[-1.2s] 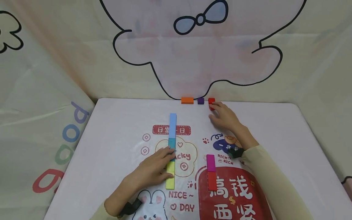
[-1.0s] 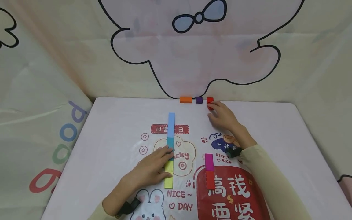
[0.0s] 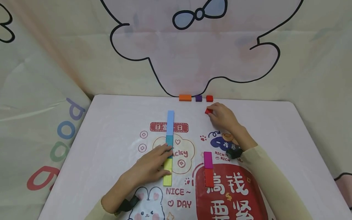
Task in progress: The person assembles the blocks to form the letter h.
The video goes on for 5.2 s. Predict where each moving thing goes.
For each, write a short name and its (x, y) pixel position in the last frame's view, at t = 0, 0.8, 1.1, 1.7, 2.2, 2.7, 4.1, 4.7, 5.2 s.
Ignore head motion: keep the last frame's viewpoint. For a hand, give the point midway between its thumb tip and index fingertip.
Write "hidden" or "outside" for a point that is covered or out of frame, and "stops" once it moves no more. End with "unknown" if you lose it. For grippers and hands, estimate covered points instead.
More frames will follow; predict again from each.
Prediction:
small red cube: (209, 111) (207, 134) (206, 139) (207, 145) stops
right hand: (211, 112) (207, 136) (207, 141) (208, 148) (208, 150) (208, 151) (211, 154) (208, 165) (210, 170)

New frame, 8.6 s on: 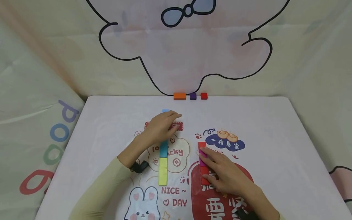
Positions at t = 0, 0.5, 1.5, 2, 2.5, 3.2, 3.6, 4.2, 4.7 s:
orange rectangular block: (179, 96) (179, 96) (182, 97) (183, 98) (182, 99) (182, 105) (183, 116) (181, 129) (181, 132)
left hand: (183, 121) (186, 109) (187, 98) (186, 99) (184, 98) (185, 106) (187, 118) (186, 130) (186, 133)

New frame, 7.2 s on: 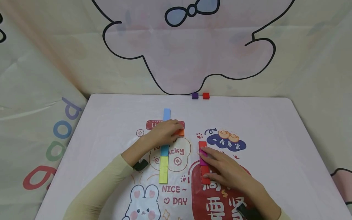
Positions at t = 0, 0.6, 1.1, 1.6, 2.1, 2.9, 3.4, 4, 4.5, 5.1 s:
small purple cube: (195, 96) (195, 96) (195, 96) (195, 96) (195, 96) (195, 96) (195, 97) (195, 100) (194, 104) (193, 116)
left hand: (185, 133) (185, 134) (185, 134) (190, 124) (194, 110) (199, 99) (198, 99) (198, 102) (198, 104) (198, 117)

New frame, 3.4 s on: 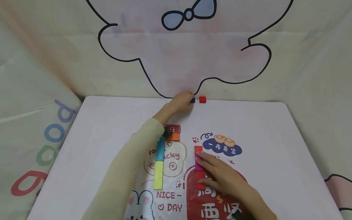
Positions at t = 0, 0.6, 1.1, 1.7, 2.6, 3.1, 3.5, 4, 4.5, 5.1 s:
small purple cube: (192, 100) (191, 103) (190, 107) (189, 119) (185, 135) stops
left hand: (195, 102) (195, 105) (195, 107) (195, 121) (192, 137) stops

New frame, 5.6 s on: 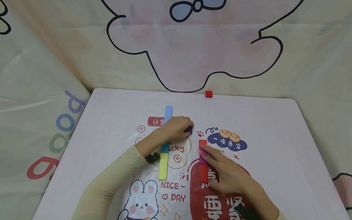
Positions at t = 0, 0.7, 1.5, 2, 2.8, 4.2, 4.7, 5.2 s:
left hand: (195, 131) (195, 131) (195, 132) (194, 132) (195, 132) (201, 117) (202, 107) (204, 106)

